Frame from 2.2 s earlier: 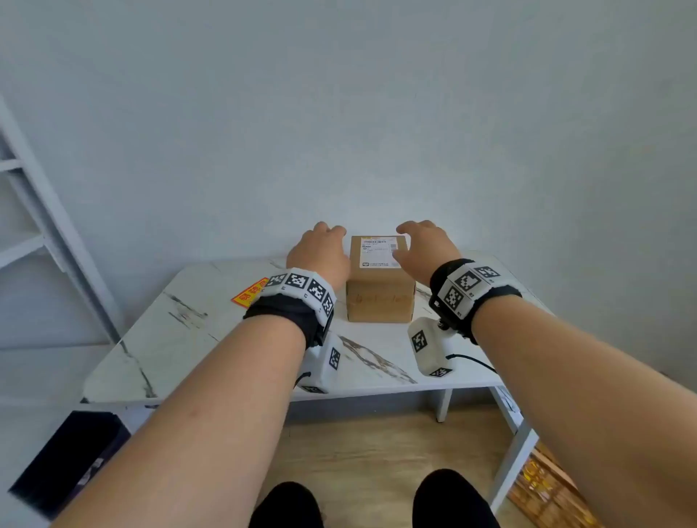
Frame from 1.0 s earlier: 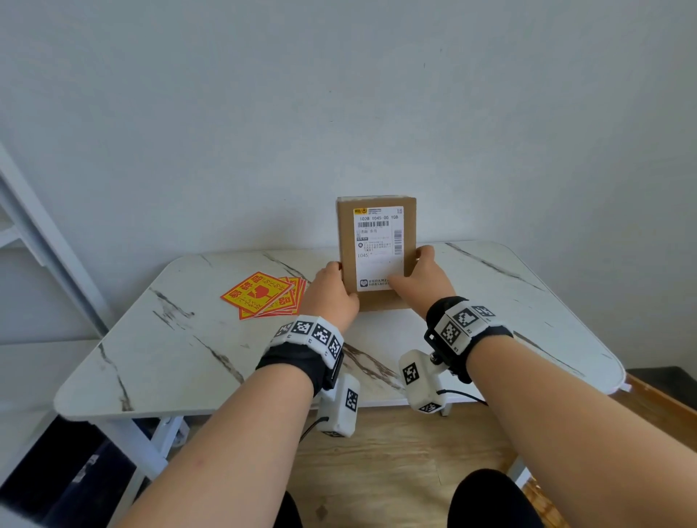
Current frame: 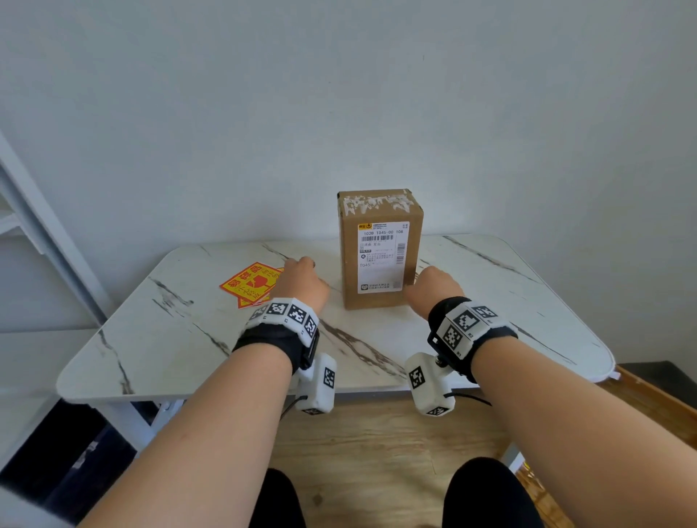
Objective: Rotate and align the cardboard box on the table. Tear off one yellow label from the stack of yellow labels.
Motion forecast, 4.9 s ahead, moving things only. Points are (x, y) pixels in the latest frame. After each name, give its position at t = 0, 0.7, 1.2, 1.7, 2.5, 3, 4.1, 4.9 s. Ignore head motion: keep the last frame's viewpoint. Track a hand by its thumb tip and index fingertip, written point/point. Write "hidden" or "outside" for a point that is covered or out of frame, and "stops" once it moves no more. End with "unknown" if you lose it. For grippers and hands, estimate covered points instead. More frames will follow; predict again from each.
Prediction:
yellow fragile label: (252, 282) (255, 290) (259, 306) (273, 309) (288, 316) (283, 318) (285, 318) (277, 328)
left hand: (313, 278)/(310, 264) (252, 314)/(265, 304) (225, 319)/(232, 318) (260, 319)/(253, 324) (279, 327)/(273, 338) (272, 329)/(271, 340) (278, 325)/(271, 341) (285, 322)/(279, 335)
right hand: (412, 286)/(414, 293) (318, 305)/(319, 309) (271, 328)/(268, 323) (301, 320)/(301, 322) (292, 338)/(293, 333) (282, 343)/(284, 337) (286, 335)/(285, 331) (300, 332)/(291, 331)

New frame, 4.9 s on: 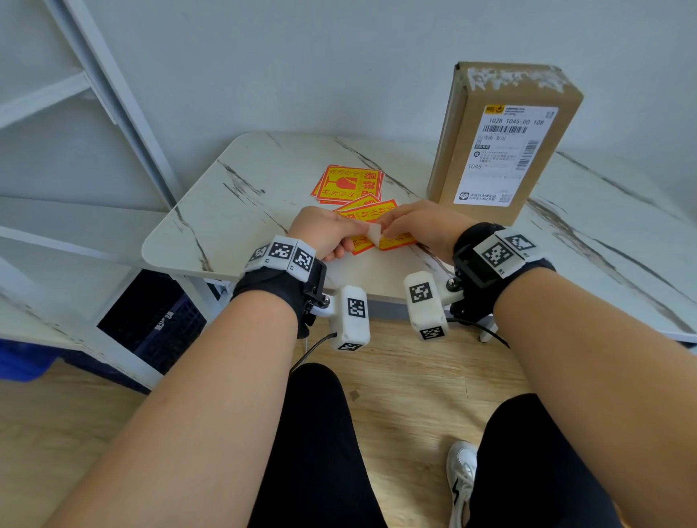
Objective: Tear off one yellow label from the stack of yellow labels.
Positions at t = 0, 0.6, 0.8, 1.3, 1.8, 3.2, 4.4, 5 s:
yellow fragile label: (362, 226) (360, 225) (363, 225) (364, 224) (367, 226) (372, 224) (367, 222) (387, 223)
left hand: (368, 223)/(361, 236) (367, 222)/(358, 239) (367, 223)/(359, 238) (369, 222)/(361, 236) (371, 219)/(361, 238) (356, 251)/(351, 232) (349, 224)/(341, 228) (377, 238)/(366, 242)
right hand: (382, 237)/(373, 234) (371, 227)/(371, 233) (375, 232)/(372, 231) (374, 235)/(377, 239) (370, 239)/(372, 240) (370, 250)/(367, 245) (404, 245)/(397, 244) (402, 248)/(396, 248)

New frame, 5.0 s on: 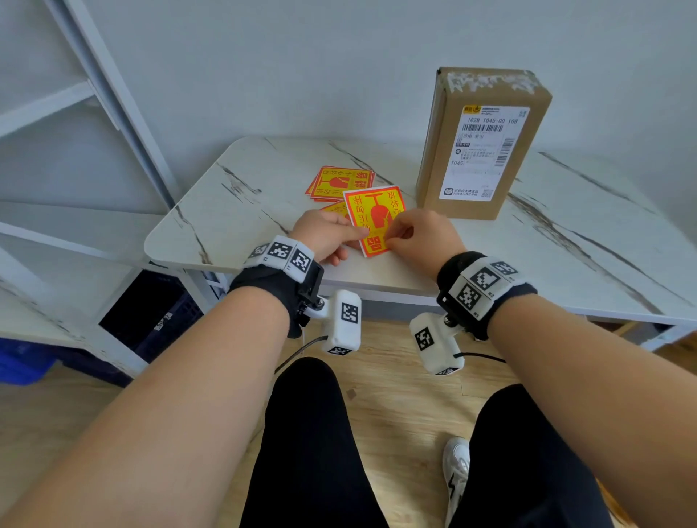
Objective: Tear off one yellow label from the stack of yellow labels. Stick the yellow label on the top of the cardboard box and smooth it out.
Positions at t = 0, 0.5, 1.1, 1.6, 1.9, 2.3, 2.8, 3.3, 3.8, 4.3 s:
yellow fragile label: (376, 218) (367, 219) (365, 217) (370, 216) (391, 199) (396, 196) (395, 189) (394, 192) (408, 161) (459, 97)
white backing paper: hidden hidden hidden (351, 221) (351, 207) (313, 205) (323, 190) hidden hidden hidden
left hand: (367, 231)/(357, 235) (366, 246)/(364, 243) (363, 245)/(357, 239) (346, 240)/(348, 238) (320, 217)/(328, 222) (297, 217)/(300, 222) (290, 205)/(288, 191) (364, 203)/(357, 184) (376, 161)/(380, 165) (422, 113)/(420, 91)
right hand: (391, 240)/(385, 241) (375, 248)/(372, 247) (366, 250)/(368, 248) (391, 227)/(391, 232) (423, 209)/(423, 213) (440, 201)/(438, 200) (436, 187)/(423, 163) (434, 153)/(424, 161) (481, 121)/(487, 101) (511, 117)/(525, 98)

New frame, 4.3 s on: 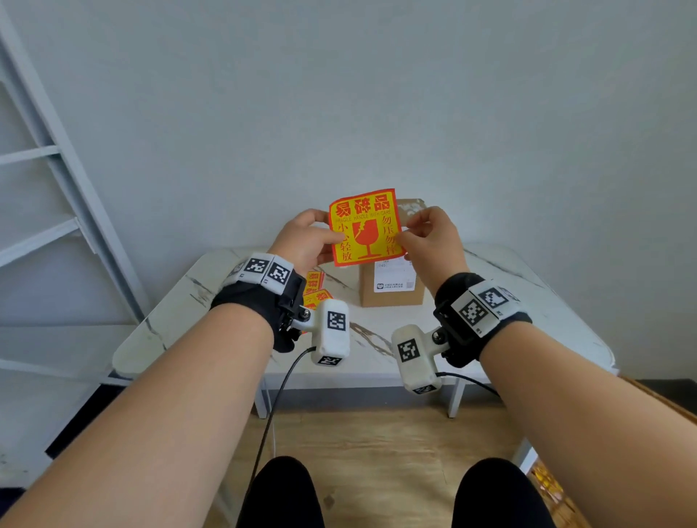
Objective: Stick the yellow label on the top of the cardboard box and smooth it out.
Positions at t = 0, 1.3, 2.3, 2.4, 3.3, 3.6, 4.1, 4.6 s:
yellow fragile label: (366, 228) (393, 202) (392, 205) (392, 205) (392, 213) (398, 215) stops
left hand: (343, 238)/(339, 225) (378, 198)/(352, 188) (371, 203)/(355, 187) (371, 199)/(368, 193) (370, 203)/(379, 200) (380, 204)/(385, 198) (384, 197)/(386, 202) (380, 198)/(380, 202)
right hand: (403, 238)/(406, 228) (419, 202)/(412, 196) (420, 204)/(409, 202) (423, 205)/(413, 203) (411, 201)/(397, 197) (414, 199)/(400, 199) (418, 201)/(397, 202) (415, 204)/(394, 200)

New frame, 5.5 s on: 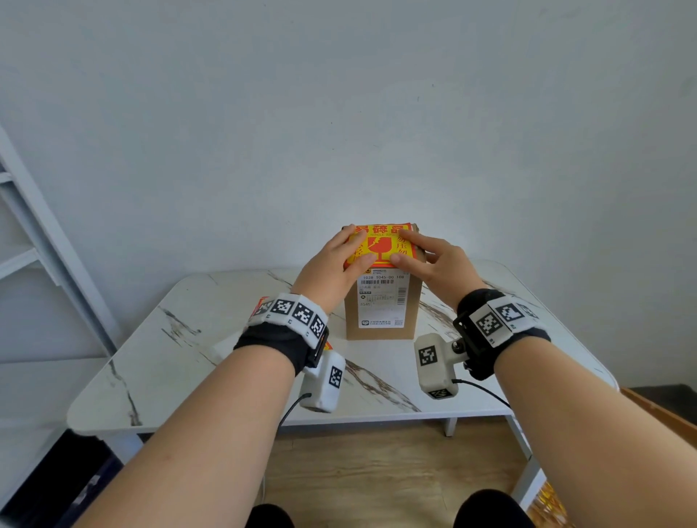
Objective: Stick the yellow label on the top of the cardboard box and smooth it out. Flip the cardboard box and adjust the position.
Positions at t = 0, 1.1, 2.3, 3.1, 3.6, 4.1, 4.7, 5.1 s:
brown cardboard box: (382, 284) (382, 284) (381, 282) (382, 262) (383, 299) stops
yellow fragile label: (381, 244) (379, 239) (377, 240) (381, 256) (386, 333) stops
left hand: (372, 254)/(364, 227) (367, 247)/(359, 226) (369, 247)/(352, 227) (354, 273)/(334, 221) (373, 318)/(366, 295) (367, 305)/(367, 295) (364, 305)/(364, 290) (366, 317)/(363, 290)
right hand: (388, 255)/(397, 230) (393, 258)/(401, 231) (398, 259)/(402, 236) (412, 266)/(421, 228) (405, 317)/(400, 287) (393, 308)/(400, 288) (420, 317)/(411, 293) (418, 318)/(411, 294)

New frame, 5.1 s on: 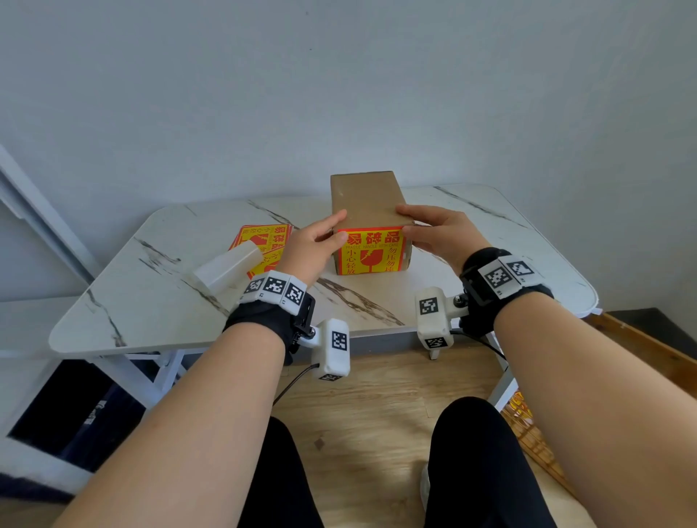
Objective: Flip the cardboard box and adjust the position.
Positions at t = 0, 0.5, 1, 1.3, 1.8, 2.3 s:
brown cardboard box: (370, 221) (370, 215) (369, 203) (369, 202) (365, 182) (365, 162)
yellow fragile label: (371, 251) (371, 233) (368, 151) (366, 152) (361, 138) (362, 121)
left hand: (349, 236)/(346, 208) (345, 245)/(334, 225) (342, 166)/(328, 161) (344, 201)/(330, 191) (338, 187)/(334, 179) (337, 180)/(332, 180)
right hand: (405, 236)/(398, 211) (395, 230)/(407, 226) (405, 160)/(408, 159) (393, 200)/(409, 190) (385, 193)/(393, 209) (382, 189)/(390, 182)

